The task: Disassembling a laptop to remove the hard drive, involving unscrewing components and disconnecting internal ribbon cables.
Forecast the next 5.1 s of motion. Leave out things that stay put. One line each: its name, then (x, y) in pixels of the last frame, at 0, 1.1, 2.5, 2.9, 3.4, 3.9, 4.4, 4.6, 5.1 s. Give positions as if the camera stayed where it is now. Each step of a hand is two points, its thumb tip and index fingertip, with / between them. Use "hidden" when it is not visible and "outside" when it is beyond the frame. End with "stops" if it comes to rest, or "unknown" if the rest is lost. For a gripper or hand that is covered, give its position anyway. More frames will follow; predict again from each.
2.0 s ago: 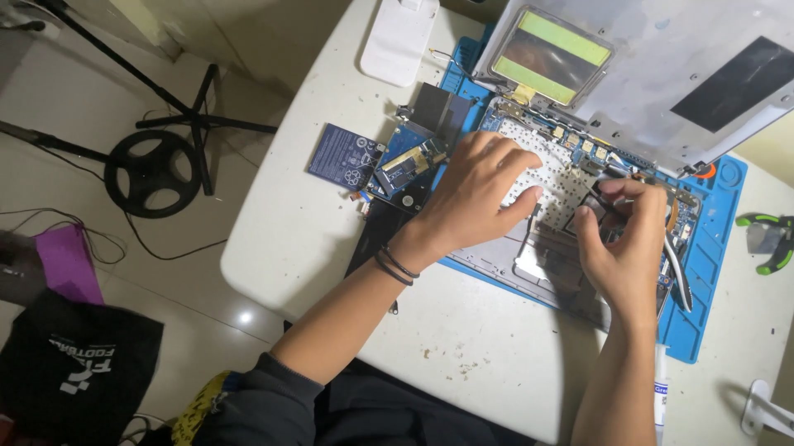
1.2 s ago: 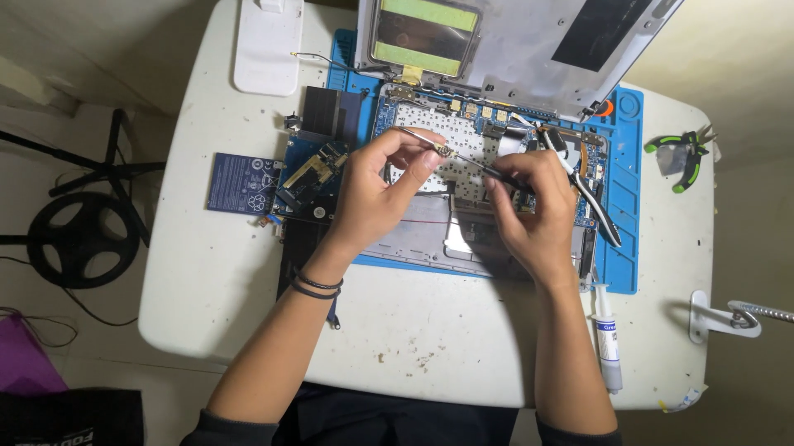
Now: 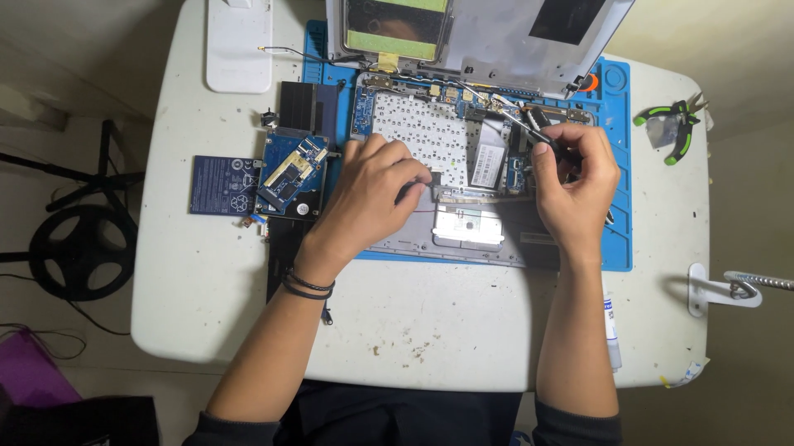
black-handled precision screwdriver: (536, 135) (517, 138) (463, 168) (463, 169) (461, 169) (440, 175) stops
left hand: (419, 188)/(424, 187) (419, 183)/(423, 178) (410, 180)/(415, 163) (410, 181)/(414, 166) stops
right hand: (544, 142)/(547, 134) (531, 149)/(533, 136) (473, 181)/(474, 171) (471, 180)/(474, 173) (467, 178)/(463, 167) (444, 162)/(441, 152) (434, 98)/(433, 95) (437, 94)/(438, 96) (441, 98)/(441, 95)

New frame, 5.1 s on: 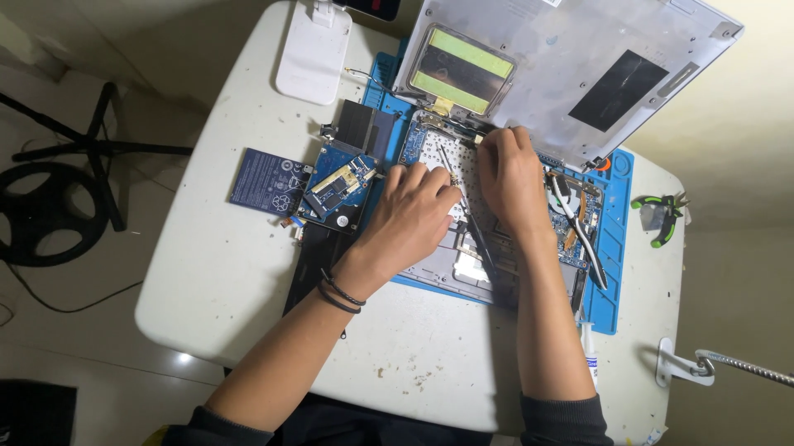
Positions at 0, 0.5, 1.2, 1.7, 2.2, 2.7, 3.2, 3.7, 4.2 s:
left hand: (443, 216)/(449, 203) (443, 217)/(450, 202) (451, 208)/(458, 193) (475, 148)/(483, 138) (478, 149)/(479, 149) (479, 150)/(482, 150) (486, 144)/(483, 151) (486, 145)/(484, 152) (464, 156)/(481, 150)
right hand: (487, 149)/(488, 147) (495, 154)/(496, 148) (491, 154)/(493, 146) (496, 158)/(499, 150) (495, 157)/(498, 150) (494, 158)/(498, 151) (505, 162)/(501, 156) (504, 162)/(501, 156) (497, 161)/(495, 153)

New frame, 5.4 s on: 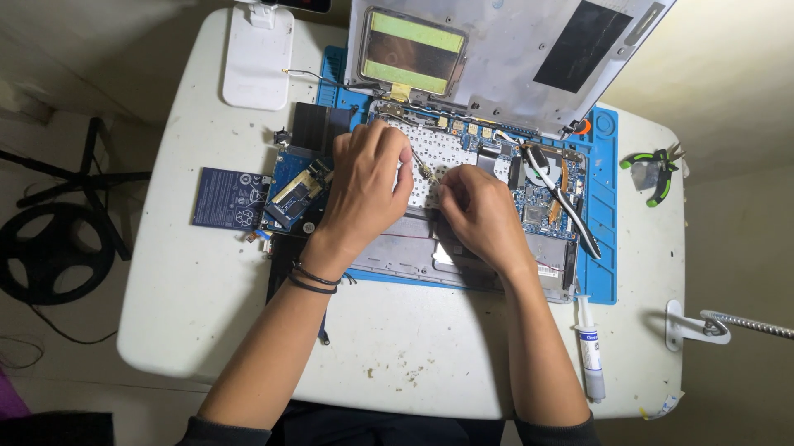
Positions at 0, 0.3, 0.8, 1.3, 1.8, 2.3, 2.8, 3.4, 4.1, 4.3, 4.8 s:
black-handled precision screwdriver: (438, 190) (458, 182) (455, 183) (454, 185) (469, 180) (459, 186) (457, 186) (495, 182) (501, 192) (515, 181) (489, 146)
left hand: (404, 166)/(405, 163) (421, 173)/(421, 165) (435, 164)/(435, 162) (442, 168)/(437, 166) (435, 169)/(434, 168) (440, 171)/(440, 173) (442, 172)/(440, 173) (416, 170)/(418, 154) (421, 177)/(428, 173) (417, 174)/(431, 145) (422, 190)/(424, 181)
right hand: (443, 189)/(442, 189) (456, 181)/(454, 186) (452, 181)/(445, 185) (450, 183)/(441, 185) (467, 177)/(460, 175) (456, 186)/(454, 182) (452, 184)/(446, 181) (495, 183)/(487, 174) (498, 197)/(495, 189) (518, 187)/(517, 178) (504, 156)/(489, 143)

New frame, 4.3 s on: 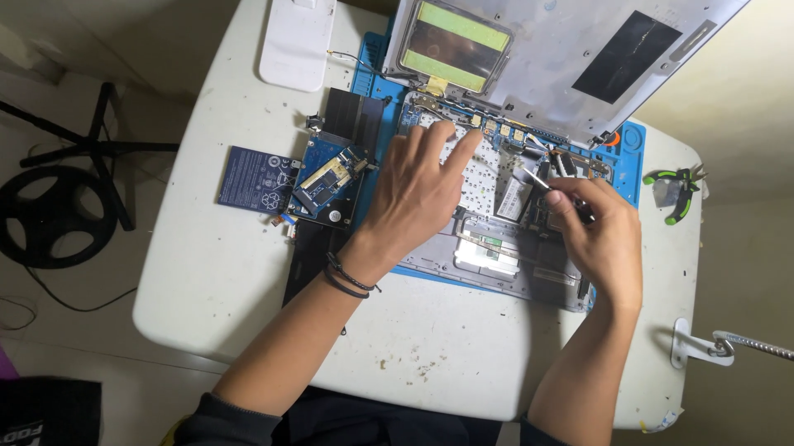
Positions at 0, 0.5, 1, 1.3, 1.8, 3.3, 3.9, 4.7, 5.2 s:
black-handled precision screwdriver: (547, 187) (529, 149) (474, 142) (469, 138) (443, 121) (426, 122) (430, 123) (449, 128) (475, 130)
left hand: (451, 171)/(472, 142) (453, 188)/(456, 178) (450, 194)/(454, 176) (439, 188)/(450, 175) (444, 187)/(450, 184) (439, 184)/(446, 193) (443, 185)/(448, 194) (453, 193)/(453, 189) (458, 196)/(457, 182)
right hand: (552, 193)/(551, 184) (545, 161)/(531, 146) (518, 134)/(482, 132) (522, 128)/(476, 130) (454, 130)/(473, 117) (480, 106)/(438, 95) (486, 110)/(454, 109) (462, 116)/(488, 116) (506, 118)/(499, 123)

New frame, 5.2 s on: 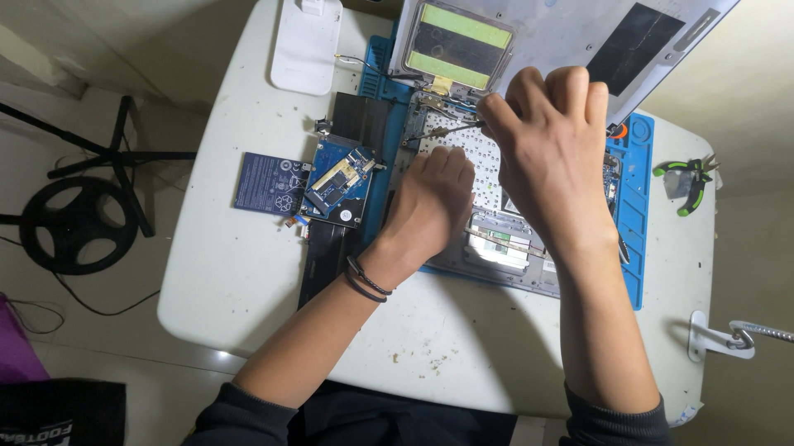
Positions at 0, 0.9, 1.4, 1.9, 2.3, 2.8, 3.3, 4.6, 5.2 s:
black-handled precision screwdriver: (478, 124) (555, 178) (536, 180) (532, 180) (533, 181) (532, 179) (533, 181) (487, 107) (476, 96)
left hand: (464, 190)/(463, 177) (471, 149)/(478, 145) (491, 176)/(497, 173) (485, 177)/(493, 170) (485, 174)/(485, 178) (475, 166)/(481, 165) (483, 173)/(488, 171) (458, 199)/(450, 160) (452, 197)/(448, 159)
right hand: (508, 111)/(501, 116) (556, 178)/(563, 180) (537, 180)/(542, 181) (537, 182)/(541, 179) (535, 180)/(539, 176) (535, 181)/(540, 178) (537, 181)/(541, 177) (537, 117)/(494, 104) (517, 92)/(481, 90)

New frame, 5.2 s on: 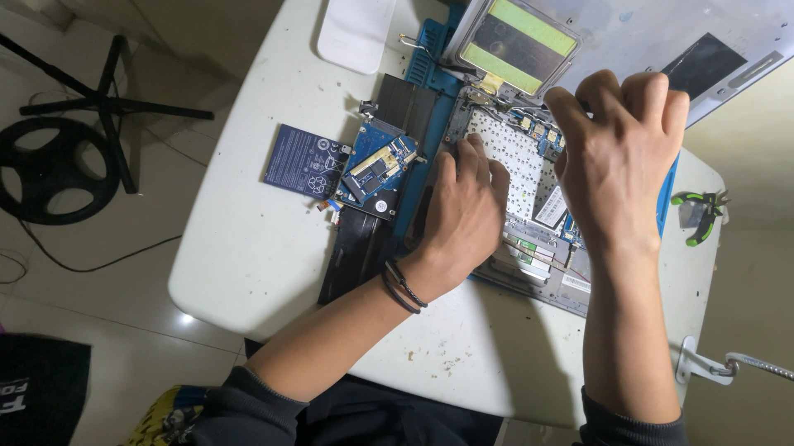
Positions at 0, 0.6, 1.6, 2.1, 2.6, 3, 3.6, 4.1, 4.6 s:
black-handled precision screwdriver: (550, 105) (513, 86) (525, 83) (552, 84) (606, 190) (607, 203) (574, 208) (537, 211) hidden
left hand: (490, 202)/(491, 163) (491, 194)/(486, 165) (494, 199)/(485, 170) (493, 194)/(488, 164) (509, 157)/(502, 164) (546, 175)/(545, 172) (525, 198)/(534, 188) (497, 200)/(506, 188) (517, 210)/(498, 176)
right hand: (595, 108)/(557, 100) (541, 63)/(540, 70) (517, 73)/(556, 67) (592, 72)/(578, 65) (612, 192)/(618, 195) (603, 201)/(615, 203) (569, 209)/(571, 205) (542, 212)/(544, 208) (483, 107)/(472, 96)

